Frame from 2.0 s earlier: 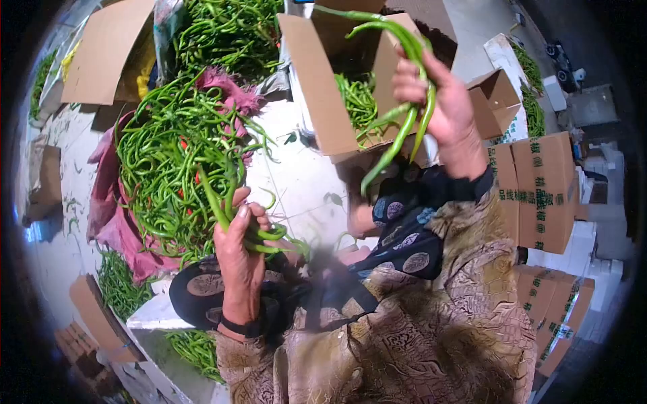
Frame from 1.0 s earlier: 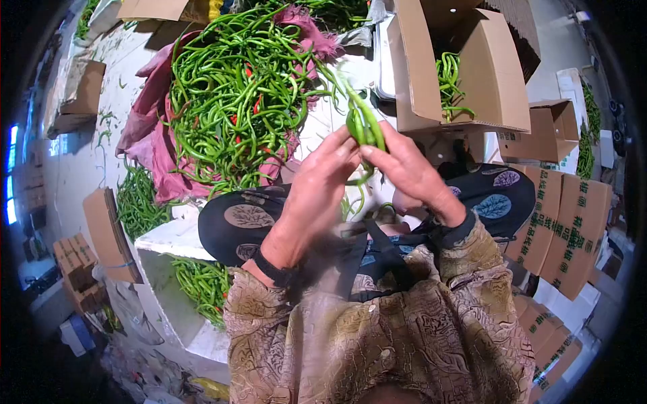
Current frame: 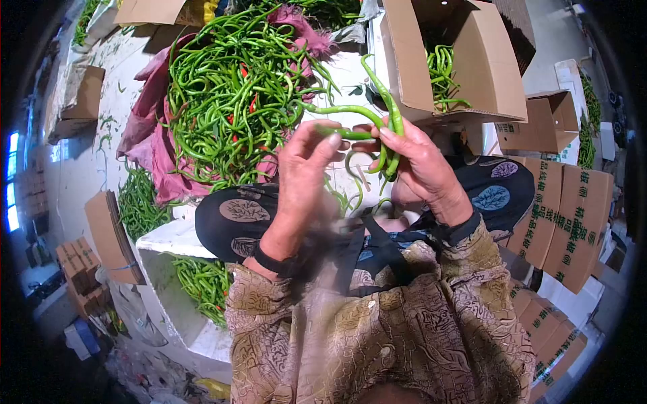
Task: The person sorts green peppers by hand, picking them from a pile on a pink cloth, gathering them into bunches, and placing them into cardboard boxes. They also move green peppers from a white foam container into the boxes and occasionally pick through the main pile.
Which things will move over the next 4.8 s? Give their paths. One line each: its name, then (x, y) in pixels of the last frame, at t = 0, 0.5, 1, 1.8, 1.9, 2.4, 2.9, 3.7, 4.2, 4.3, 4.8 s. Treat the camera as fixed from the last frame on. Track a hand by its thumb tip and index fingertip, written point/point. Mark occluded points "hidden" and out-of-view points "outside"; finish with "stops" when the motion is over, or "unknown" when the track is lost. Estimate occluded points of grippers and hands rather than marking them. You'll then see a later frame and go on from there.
bunch of curly green peppers: (386, 136) (418, 141) (396, 149) (391, 172) (425, 160) (411, 179) (359, 181) (407, 157) (433, 145) (438, 143) (445, 121)
left hand: (338, 137)/(339, 127) (243, 154)/(238, 131) (310, 193)/(322, 190) (359, 167)/(373, 160) (341, 163)/(354, 164) (424, 215)/(422, 196) (365, 191)/(368, 188) (363, 192)/(357, 162) (163, 256)/(157, 242) (180, 270)/(173, 256) (223, 192)/(224, 179)
right hand: (386, 127)/(369, 118) (430, 126)/(412, 128) (400, 164)/(381, 153) (392, 198)/(388, 184) (417, 172)/(402, 164) (451, 138)/(423, 124) (456, 156)/(438, 143) (416, 163)/(400, 153) (454, 142)/(424, 127) (460, 136)/(428, 118) (471, 128)/(422, 94)

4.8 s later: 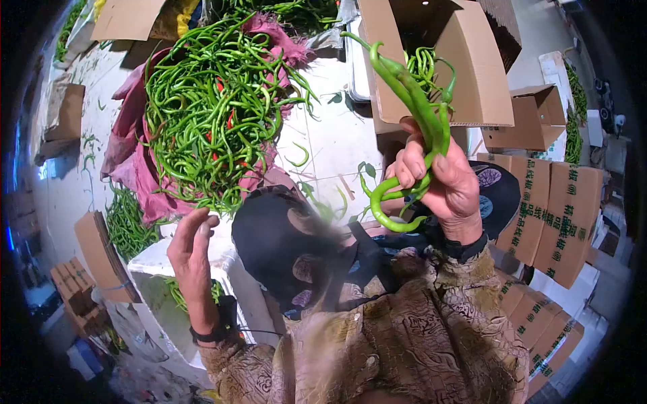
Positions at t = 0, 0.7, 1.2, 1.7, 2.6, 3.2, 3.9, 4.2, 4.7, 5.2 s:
bunch of curly green peppers: (427, 141) (415, 66) hidden hidden hidden hidden hidden hidden hidden hidden
bunch of green peppers: hidden hidden (206, 112) (180, 99) (263, 168) (259, 222) (274, 210) (249, 195) (347, 168) (368, 173)
long curved green pepper: hidden hidden hidden hidden (297, 108) (404, 83) hidden hidden hidden hidden
left hand: (204, 226)/(204, 211) (201, 185)/(200, 181) (218, 125)/(212, 108) (173, 118)/(163, 96) (279, 189)/(285, 166) (244, 202)/(267, 177) (232, 167)/(250, 144) (231, 170)/(243, 143) (352, 209)/(332, 163) (334, 214)/(342, 198)
right hand: (453, 160)/(400, 118) (484, 61)/(474, 48) (321, 167)/(313, 166) (315, 157)/(309, 163) (305, 89)/(277, 102) (396, 121)/(375, 116) (350, 266)/(356, 263) (442, 270)/(435, 262) (329, 189)/(328, 169) (382, 163)/(342, 148)

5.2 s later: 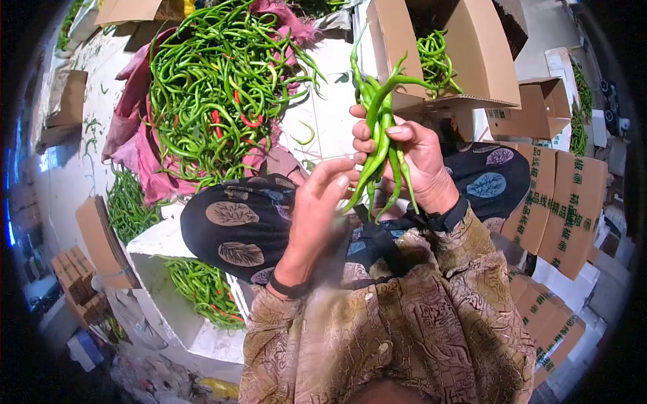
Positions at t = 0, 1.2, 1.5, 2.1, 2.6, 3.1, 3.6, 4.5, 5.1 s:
bunch of green peppers: (381, 136) (389, 135) (436, 132) (405, 144) (410, 146) (437, 154) (437, 163) (447, 145) (442, 114)
thin green pepper: hidden hidden hidden hidden hidden hidden (407, 203) (157, 266) hidden
left hand: (345, 181)/(352, 166) (374, 178)/(369, 165) (350, 168)/(353, 150) (341, 134)/(345, 105) (346, 137)/(349, 106) (391, 221)/(389, 205) (369, 214)/(365, 206) (81, 307)/(77, 293) (188, 260)/(181, 245)
right hand: (395, 125)/(355, 111) (396, 153)/(363, 121) (458, 154)/(429, 139) (426, 154)/(377, 129) (422, 143)/(379, 124) (452, 168)/(419, 138) (466, 160)/(436, 129) (446, 141)/(416, 117) (451, 135)/(457, 90)

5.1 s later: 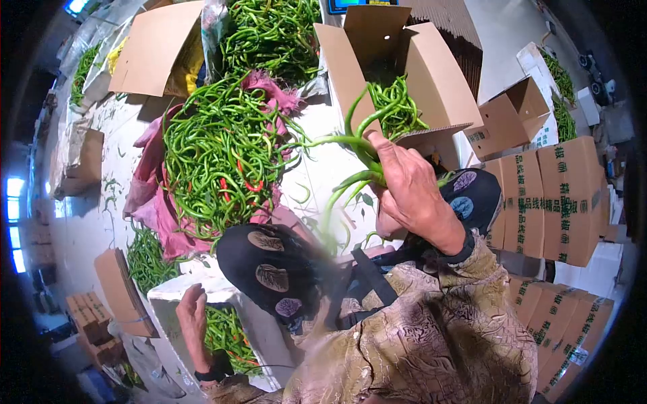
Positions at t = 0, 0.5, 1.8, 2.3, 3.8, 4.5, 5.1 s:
bunch of green peppers: (369, 157) (389, 69) hidden hidden hidden hidden hidden
large bunch of green peppers: hidden hidden hidden (234, 146) (250, 134) (208, 154) (185, 165)
dark green pepper: hidden hidden hidden hidden hidden (212, 132) (191, 119)
left hand: (203, 296)/(197, 285) (234, 255)/(234, 244) (230, 196)/(223, 193) (239, 155)/(228, 150) (257, 133)/(253, 136) (205, 154)/(209, 143) (174, 161)/(190, 137)
right hand: (384, 170)/(374, 136) (412, 89)/(402, 48) (277, 198)/(280, 195) (266, 134)/(266, 121) (263, 150)/(260, 136) (246, 163)/(240, 154) (259, 127)/(255, 128)

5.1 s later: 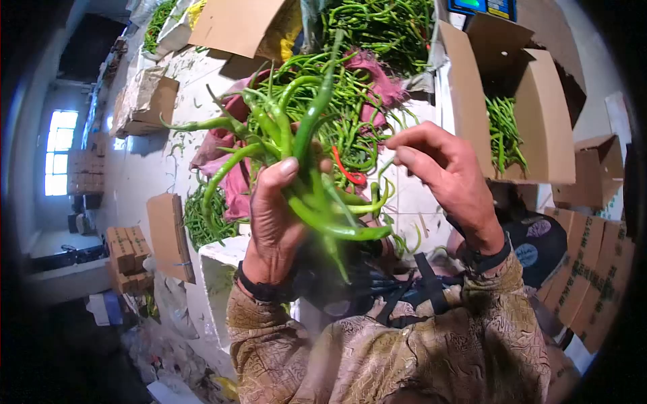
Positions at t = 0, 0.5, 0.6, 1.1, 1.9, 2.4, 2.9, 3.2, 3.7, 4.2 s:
large bunch of green peppers: (298, 167) (330, 197) (333, 196) (360, 195) (377, 195) (365, 199) (368, 195) (372, 193) (366, 183) (369, 188)
hooked green pepper: hidden (444, 241) (453, 230) (541, 133) hidden hidden hidden hidden hidden hidden
dark green pepper: (313, 113) (314, 144) (315, 147) (362, 146) (433, 154) hidden hidden hidden hidden hidden
curved green pepper: hidden hidden hidden hidden hidden (382, 206) (443, 163) (447, 151) hidden hidden
pair of wavy green peppers: hidden hidden hidden hidden hidden hidden hidden hidden (395, 204) (463, 163)
left hand: (288, 164)/(305, 132) (304, 182)/(326, 146) (306, 185)/(326, 150) (347, 190)/(364, 157) (377, 191)/(386, 167) (360, 191)/(370, 167) (364, 186)/(365, 165) (374, 186)/(372, 163) (362, 185)/(379, 161) (369, 181)/(375, 162)
right hand: (403, 153)/(394, 148) (411, 233)/(398, 222) (432, 197)/(417, 212) (525, 113)/(513, 104) (440, 124)/(428, 131) (389, 211)/(403, 201) (449, 155)/(446, 142) (454, 174)/(454, 149) (406, 211)/(400, 187) (464, 158)/(450, 159)

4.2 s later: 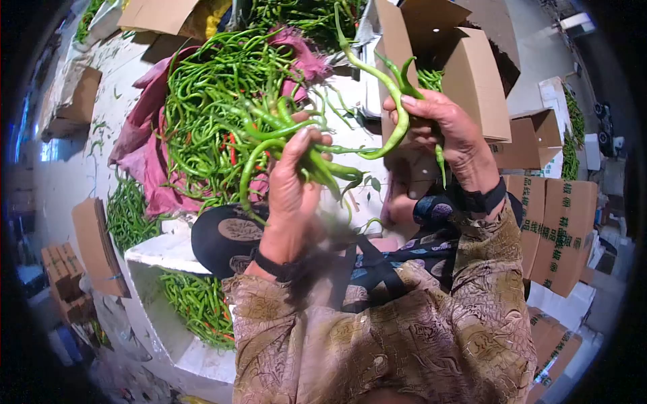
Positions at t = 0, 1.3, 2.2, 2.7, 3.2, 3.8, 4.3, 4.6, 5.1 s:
large bunch of green peppers: (298, 143) (307, 139) (315, 133) (342, 142) (326, 151) (334, 148) (342, 155) (320, 162) (317, 158)
pair of wavy green peppers: (402, 106) (459, 47) hidden hidden hidden hidden hidden hidden hidden
curled green peppers: hidden hidden (319, 122) (356, 120) (376, 107) (446, 40) hidden hidden hidden
pair of green peppers: hidden hidden hidden hidden hidden (345, 119) (358, 121) (388, 110) (473, 55)
left hand: (297, 133)/(303, 116) (313, 133)/(318, 116) (355, 157)/(341, 130) (369, 168)/(346, 118) (341, 149)/(332, 127) (334, 142)/(338, 119) (366, 158)/(356, 128) (334, 144)/(326, 126) (326, 144)/(325, 118)
right hand: (405, 98)/(387, 104) (474, 37)/(457, 35) (336, 135)/(329, 112) (366, 150)/(362, 130) (382, 113)/(360, 109) (471, 37)/(467, 33) (353, 137)/(340, 143) (394, 108)/(368, 111) (476, 48)/(456, 38)

